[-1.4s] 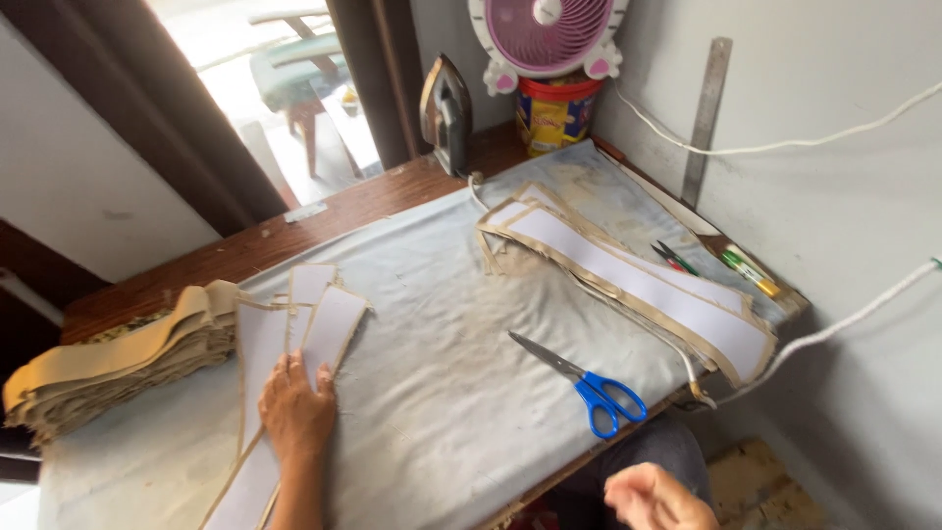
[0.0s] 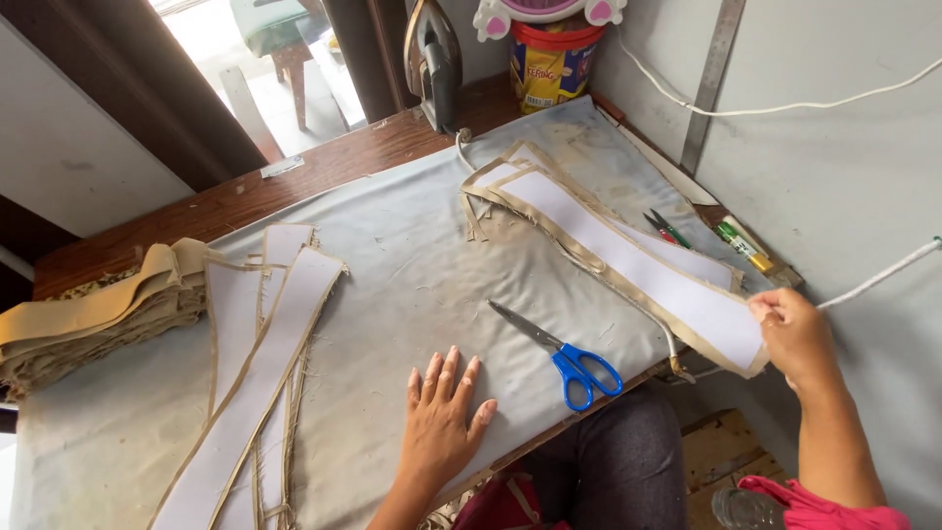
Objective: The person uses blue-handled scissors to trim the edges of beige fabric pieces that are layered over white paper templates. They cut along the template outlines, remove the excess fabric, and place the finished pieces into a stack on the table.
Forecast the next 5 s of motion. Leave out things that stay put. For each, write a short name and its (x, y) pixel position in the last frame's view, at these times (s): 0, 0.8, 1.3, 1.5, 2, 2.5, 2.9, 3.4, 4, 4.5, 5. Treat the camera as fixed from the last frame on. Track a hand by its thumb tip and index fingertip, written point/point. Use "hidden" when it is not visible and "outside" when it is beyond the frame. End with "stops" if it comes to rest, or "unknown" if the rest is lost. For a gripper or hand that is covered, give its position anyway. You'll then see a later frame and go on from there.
blue-handled scissors: (561, 350) (561, 350) (583, 367) (596, 396) (601, 465) (558, 465) (559, 463) (564, 467) stops
beige fabric piece with white template: (621, 261) (508, 363) (334, 357) (333, 362) (355, 373) (387, 418) (387, 418) (387, 419) (393, 423) (389, 422) (397, 429)
left hand: (492, 404)/(476, 361) (442, 455)/(450, 433) (323, 406)/(345, 380) (411, 362)/(431, 351) (469, 313)/(487, 306) (509, 380)/(547, 388) (511, 380)/(515, 429) (513, 379)/(547, 392) (524, 394)/(557, 409) (519, 394)/(543, 385) (535, 411)/(551, 395)
right hand: (760, 306)/(752, 306) (587, 408)/(591, 399) (603, 401)/(617, 399) (610, 424)/(607, 433) (607, 517)/(583, 504) (544, 517)/(548, 505) (544, 510)/(550, 503) (547, 509)/(560, 518) (546, 507)/(558, 513) (545, 506)/(558, 525) (547, 499)/(566, 513)

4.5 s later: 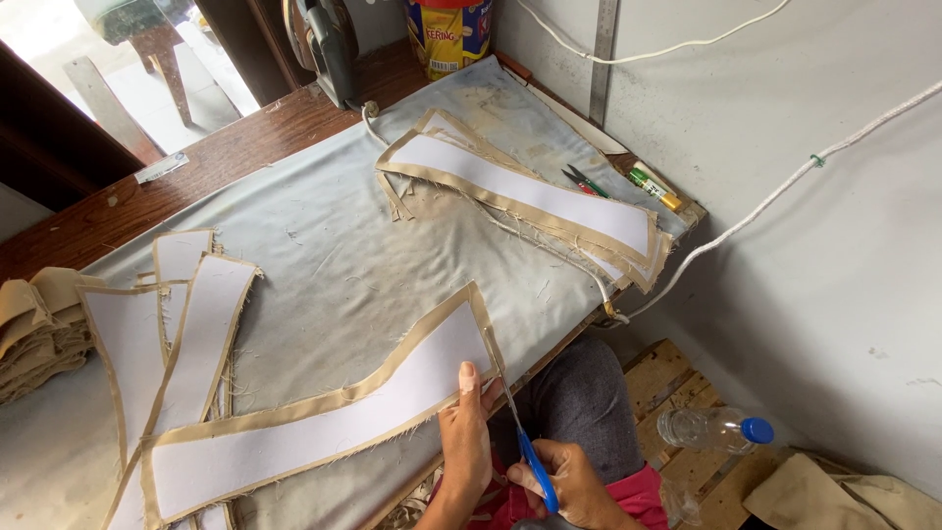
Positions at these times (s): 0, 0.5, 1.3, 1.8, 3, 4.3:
blue-handled scissors: (520, 428) (524, 424) (530, 420) (533, 419) (581, 407) (487, 431)
beige fabric piece with white template: (333, 424) (342, 430) (347, 431) (351, 434) (341, 236) (353, 270)
left hand: (465, 366)/(488, 353) (483, 380)/(498, 361) (493, 392)/(499, 371) (499, 400)/(507, 377) (341, 313)/(348, 309) (431, 367)/(452, 370)
right hand: (508, 468)/(523, 482) (509, 460)/(528, 470) (512, 454)/(526, 469) (516, 450)/(527, 468) (590, 443)/(616, 440) (484, 474)/(495, 477)

